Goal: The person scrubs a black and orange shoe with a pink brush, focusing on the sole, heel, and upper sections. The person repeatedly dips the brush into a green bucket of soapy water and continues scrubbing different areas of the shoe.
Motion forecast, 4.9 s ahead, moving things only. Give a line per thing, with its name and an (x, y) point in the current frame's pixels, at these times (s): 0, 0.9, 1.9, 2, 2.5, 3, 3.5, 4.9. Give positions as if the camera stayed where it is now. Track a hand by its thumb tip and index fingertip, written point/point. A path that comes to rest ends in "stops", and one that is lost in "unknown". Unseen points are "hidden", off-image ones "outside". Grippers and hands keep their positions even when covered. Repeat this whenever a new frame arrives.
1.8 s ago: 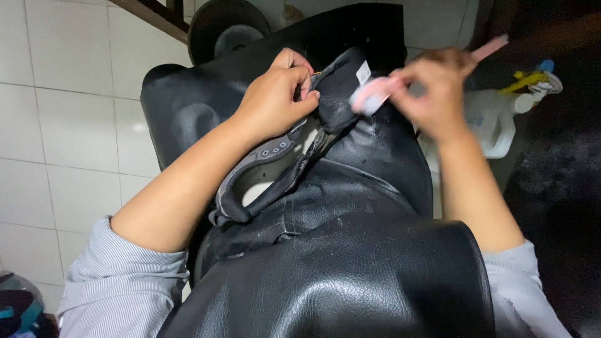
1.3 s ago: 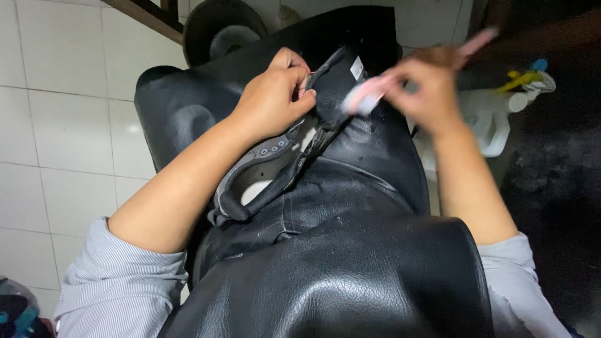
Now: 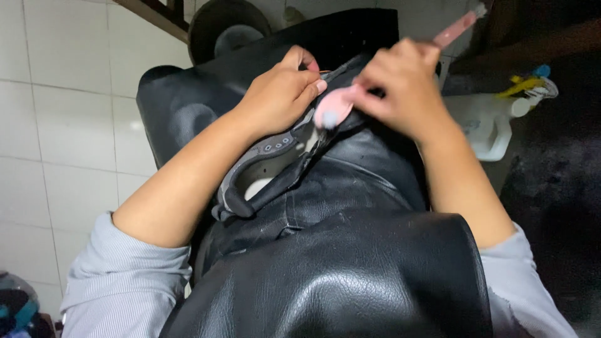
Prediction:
pink long-handled brush: (399, 65) (416, 50) (432, 42) (389, 72) (437, 48) (401, 81) (421, 68) (430, 77)
left hand: (323, 84)/(318, 94) (317, 82)/(309, 98) (314, 86)/(302, 104) (317, 88)/(310, 101) stops
right hand: (344, 97)/(362, 89) (370, 61)/(377, 62) (390, 47)/(404, 44) (339, 91)/(358, 85) (394, 50)/(415, 48) (347, 99)/(363, 91) (386, 72)/(403, 67) (395, 85)/(403, 79)

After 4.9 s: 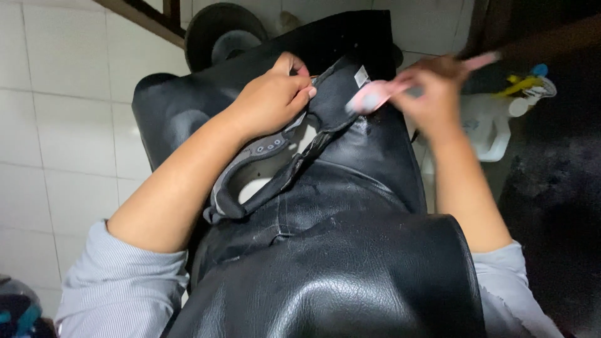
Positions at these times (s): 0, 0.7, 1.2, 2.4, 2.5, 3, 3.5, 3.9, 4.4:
pink long-handled brush: (423, 79) (403, 89) (448, 61) (389, 73) (394, 59) (435, 42) (389, 65) (396, 67) (447, 59)
right hand: (388, 87)/(396, 81) (367, 99)/(376, 95) (404, 57)/(422, 60) (331, 91)/(353, 88) (359, 69)/(367, 63) (386, 44)/(406, 43) (347, 73)/(365, 71) (366, 73)/(377, 70) (398, 52)/(421, 55)

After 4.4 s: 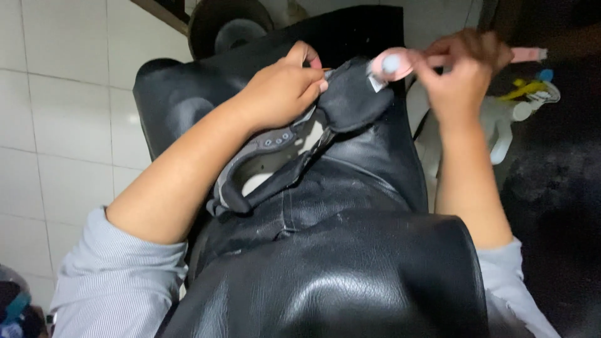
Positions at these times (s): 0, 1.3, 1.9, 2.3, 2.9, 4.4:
pink long-handled brush: (458, 59) (417, 78) (411, 70) (411, 62) (449, 47) (450, 59)
black and orange shoe: (290, 140) (292, 138) (292, 140) (293, 139) (294, 137) (272, 110)
left hand: (325, 85)/(318, 94) (326, 83)/(318, 92) (326, 87)/(319, 95) (325, 88)/(318, 94) (326, 84)/(316, 95) (290, 67)/(292, 57)
right hand: (408, 50)/(432, 54) (388, 80)/(396, 76) (378, 66)/(387, 67) (360, 64)/(382, 66) (410, 34)/(434, 41) (360, 56)/(431, 53)

